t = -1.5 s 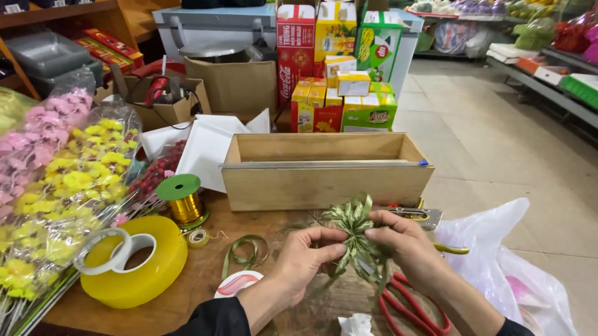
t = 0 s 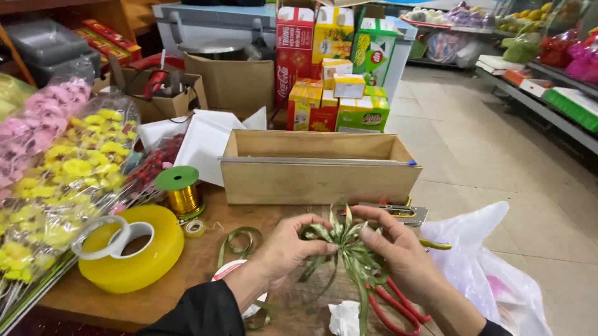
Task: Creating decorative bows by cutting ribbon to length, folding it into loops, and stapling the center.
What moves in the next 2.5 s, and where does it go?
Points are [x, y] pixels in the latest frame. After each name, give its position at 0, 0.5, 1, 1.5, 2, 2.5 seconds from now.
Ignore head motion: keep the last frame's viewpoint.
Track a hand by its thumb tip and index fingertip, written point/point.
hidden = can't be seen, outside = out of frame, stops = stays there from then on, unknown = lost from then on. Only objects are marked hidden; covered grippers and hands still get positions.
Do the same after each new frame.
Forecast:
green ribbon bow: [343, 245] [336, 234] [342, 237] [368, 226] [381, 214] [364, 209]
left hand: [336, 249]/[331, 231] [333, 251]/[330, 224] [333, 256]/[333, 228] [323, 261]/[329, 240] [332, 284]/[332, 265] [336, 254]/[331, 242]
right hand: [360, 232]/[353, 216] [369, 223]/[365, 202] [373, 223]/[362, 209] [386, 221]/[383, 209] [402, 210]/[400, 199] [394, 214]/[398, 197]

